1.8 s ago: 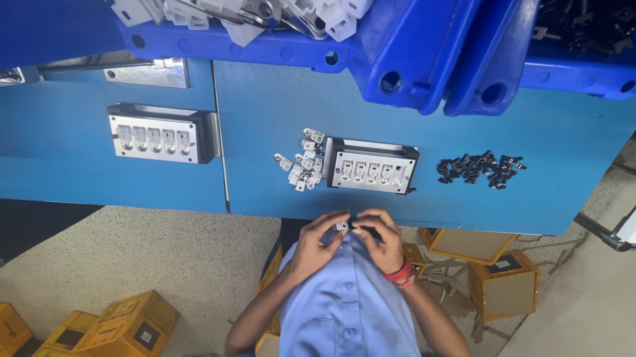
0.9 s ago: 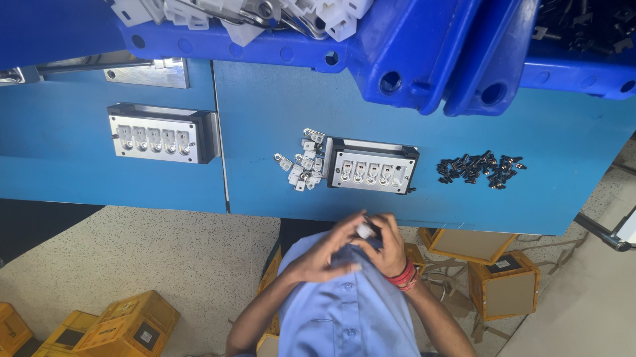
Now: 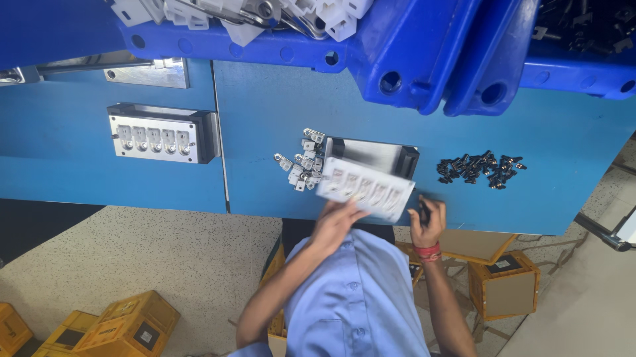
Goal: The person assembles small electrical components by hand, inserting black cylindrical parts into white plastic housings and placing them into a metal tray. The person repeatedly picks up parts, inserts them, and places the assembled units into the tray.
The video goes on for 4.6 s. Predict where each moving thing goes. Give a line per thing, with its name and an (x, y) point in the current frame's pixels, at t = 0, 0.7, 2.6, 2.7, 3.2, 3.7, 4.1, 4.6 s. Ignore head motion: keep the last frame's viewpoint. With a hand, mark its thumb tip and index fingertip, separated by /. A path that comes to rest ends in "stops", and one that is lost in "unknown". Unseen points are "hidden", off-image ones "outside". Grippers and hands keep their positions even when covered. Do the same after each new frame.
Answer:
metal tray with five slots: (365, 188) (92, 141) (89, 136) stops
left hand: (345, 199)/(351, 193) (80, 149)/(93, 131) outside (562, 115)/(560, 93) (375, 220)/(379, 237) (367, 245)/(373, 248) (381, 219)/(376, 230) (359, 227)/(368, 224)
right hand: (410, 207)/(423, 198) (411, 200)/(418, 196) (466, 102)/(475, 85) (439, 121)/(448, 100) (408, 195)/(408, 187) (375, 247)/(372, 236) (380, 228)/(388, 213) (385, 130)/(392, 117)

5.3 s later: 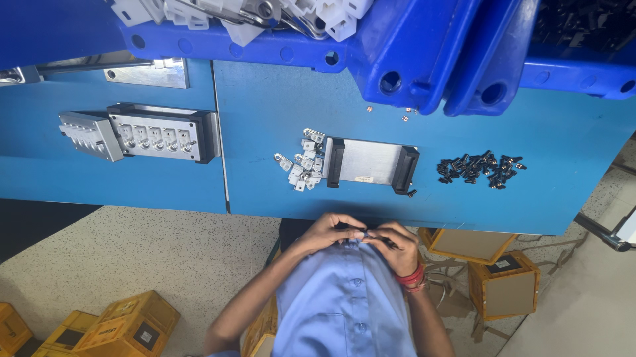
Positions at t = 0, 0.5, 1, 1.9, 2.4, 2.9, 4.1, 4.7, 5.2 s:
left hand: (359, 235)/(365, 227) (377, 243)/(365, 242) (365, 235)/(369, 228) (333, 217)/(342, 223) (349, 214)/(353, 213) (372, 228)/(372, 222) (364, 223)/(368, 223) (390, 218)/(388, 217) (361, 219)/(365, 216)
right hand: (367, 241)/(373, 231) (371, 253)/(376, 236) (427, 177)/(433, 170) (353, 238)/(360, 227) (351, 226)/(361, 218) (368, 237)/(378, 223) (375, 224)/(376, 215) (411, 211)/(422, 204) (385, 144)/(393, 129)

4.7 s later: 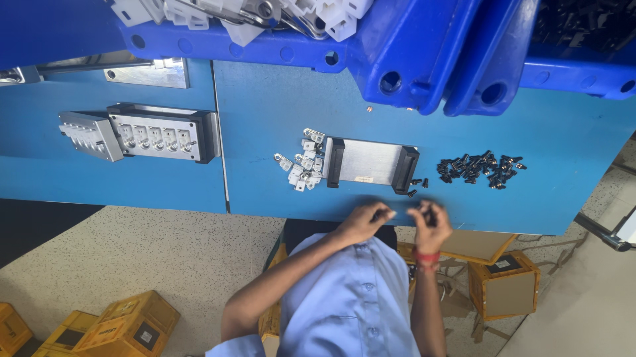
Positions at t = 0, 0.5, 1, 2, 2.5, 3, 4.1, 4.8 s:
left hand: (390, 217)/(387, 216) (361, 218)/(365, 215) (352, 222)/(355, 224) (365, 220)/(372, 211) (361, 227)/(370, 219) (374, 243)/(368, 238) (354, 221)/(356, 213) (371, 225)/(368, 213)
right hand: (411, 210)/(422, 204) (385, 143)/(393, 128) (364, 233)/(362, 230) (426, 157)/(433, 149) (399, 209)/(392, 208) (374, 247)/(380, 234) (390, 211)/(381, 206) (375, 226)/(381, 214)

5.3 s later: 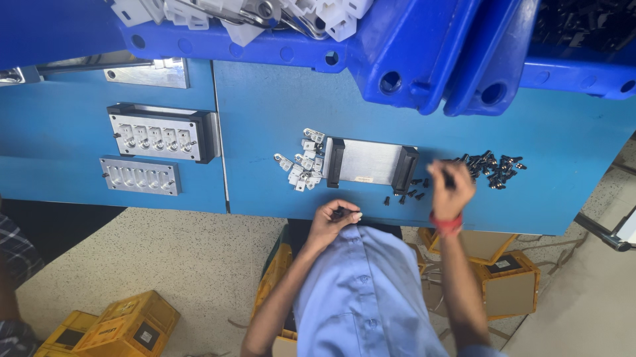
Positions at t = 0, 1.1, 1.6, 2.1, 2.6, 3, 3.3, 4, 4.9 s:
black cylindrical part: hidden hidden (382, 228) (406, 205) stops
left hand: (357, 216)/(358, 210) (345, 220)/(346, 211) (374, 235)/(375, 220) (381, 214)/(385, 204) (353, 230)/(357, 219) (359, 226)/(364, 219) (372, 231)/(376, 229) (395, 214)/(396, 207) (347, 220)/(353, 208)
right hand: (433, 167)/(436, 161) (411, 183)/(413, 175) (376, 238)/(385, 232) (402, 211)/(415, 199) (406, 98)/(414, 83) (370, 227)/(371, 219) (376, 236)/(382, 230) (415, 190)/(427, 178) (366, 215)/(362, 205)

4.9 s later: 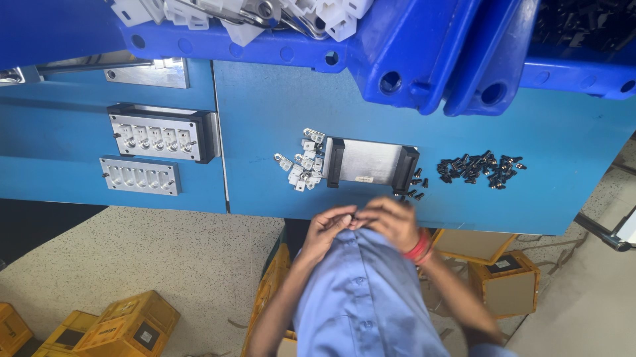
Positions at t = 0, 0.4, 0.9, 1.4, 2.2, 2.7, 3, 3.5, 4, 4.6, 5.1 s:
metal tray with five slots: (140, 176) (140, 176) (140, 176) (268, 213) (372, 172) stops
white plastic housing: hidden hidden hidden hidden hidden (311, 180) (314, 211) (346, 221) (344, 216) (345, 171) (345, 169)
left hand: (348, 219)/(354, 208) (322, 228)/(324, 205) (193, 203)/(165, 162) (289, 232)/(269, 191) (342, 165)/(314, 144) (319, 186)/(310, 186) (311, 197)/(316, 202) (342, 226)/(344, 211) (346, 222)/(353, 205) (347, 192)/(347, 172) (348, 180)/(342, 154)
right hand: (367, 215)/(363, 205) (323, 239)/(327, 225) (325, 223)/(334, 216) (337, 212)/(348, 204) (344, 218)/(350, 210) (340, 217)/(348, 207) (347, 208)/(350, 200) (343, 228)/(352, 218) (369, 259)/(366, 250) (378, 236)/(385, 232) (395, 226)/(397, 220)

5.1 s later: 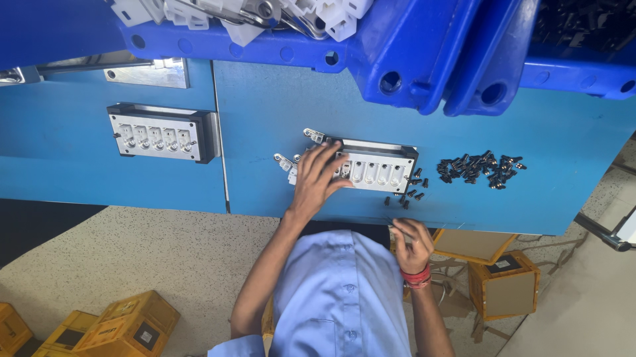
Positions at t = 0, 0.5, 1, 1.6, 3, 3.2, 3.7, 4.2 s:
white plastic housing: (314, 135) (317, 140) (355, 222) (342, 216) (358, 170) stops
white plastic housing: hidden hidden (309, 156) (309, 156) (307, 169) (333, 202) (350, 222) (354, 217)
black cylindrical part: (387, 200) (384, 202) (361, 222) hidden hidden hidden hidden hidden
black cylindrical part: (405, 204) (405, 204) (405, 204) (405, 204) (405, 211) (378, 230) (361, 221) hidden
left hand: (348, 180)/(341, 154) (315, 149)/(311, 137) (351, 226)/(356, 208) (344, 223)/(351, 207) (306, 181)/(315, 169) (325, 207)/(334, 194) (352, 228)/(359, 214) (357, 228)/(363, 211)
right hand: (394, 226)/(397, 220) (383, 208)/(386, 201) (363, 226)/(364, 218) (359, 254)/(358, 246) (403, 216)/(406, 210) (379, 235)/(381, 229) (369, 226)/(371, 217) (370, 253)/(368, 245)

